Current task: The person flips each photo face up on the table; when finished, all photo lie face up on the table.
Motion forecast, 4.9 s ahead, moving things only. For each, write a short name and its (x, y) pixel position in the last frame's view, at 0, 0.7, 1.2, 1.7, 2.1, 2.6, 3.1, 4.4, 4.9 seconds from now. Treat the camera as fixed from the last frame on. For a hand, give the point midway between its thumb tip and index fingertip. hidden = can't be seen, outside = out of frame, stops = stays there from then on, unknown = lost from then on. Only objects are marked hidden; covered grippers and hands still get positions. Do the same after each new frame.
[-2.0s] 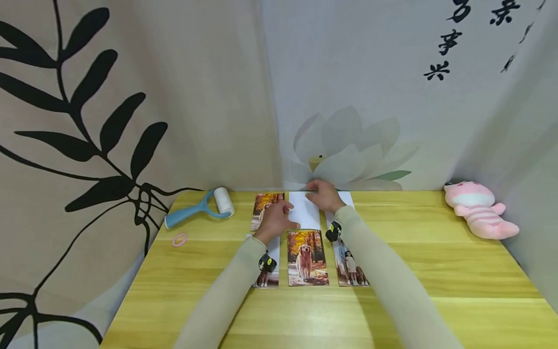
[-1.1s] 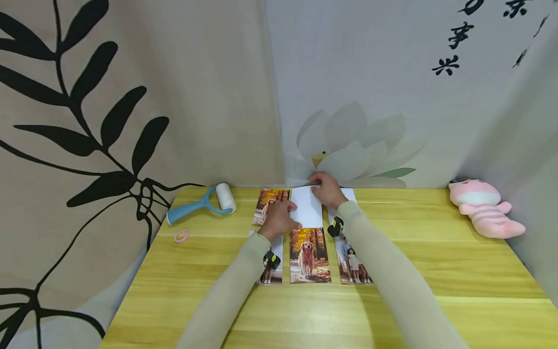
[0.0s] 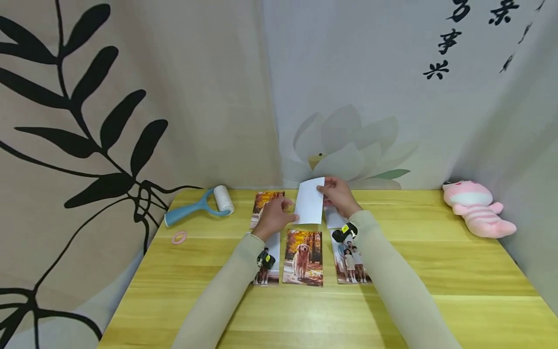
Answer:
photo of young man in dark sweater: (310, 202) (310, 190) (307, 201) (303, 194) (304, 195) (304, 199) (305, 207) stops
left hand: (291, 210) (307, 199) (298, 201) (288, 197) (286, 198) (285, 201) (287, 205) (303, 211) (329, 213)
right hand: (313, 184) (305, 177) (294, 178) (304, 182) (313, 191) (314, 196) (312, 203) (322, 202) (333, 192)

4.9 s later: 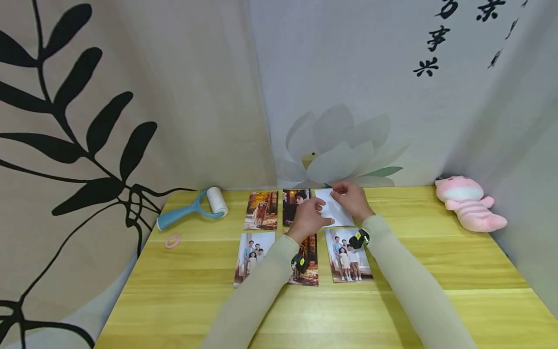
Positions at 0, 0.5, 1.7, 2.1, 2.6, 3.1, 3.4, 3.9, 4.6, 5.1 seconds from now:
close-up portrait photo of a man: (334, 207) (334, 206) (336, 206) (337, 208) (337, 204) (338, 199) (340, 198) (339, 194) (336, 200) (333, 198)
left hand: (323, 212) (327, 218) (327, 218) (329, 220) (326, 223) (330, 219) (331, 212) (332, 198) (323, 201) (318, 201)
right hand: (327, 190) (328, 189) (330, 191) (329, 192) (339, 188) (341, 192) (342, 189) (333, 187) (324, 192) (342, 194)

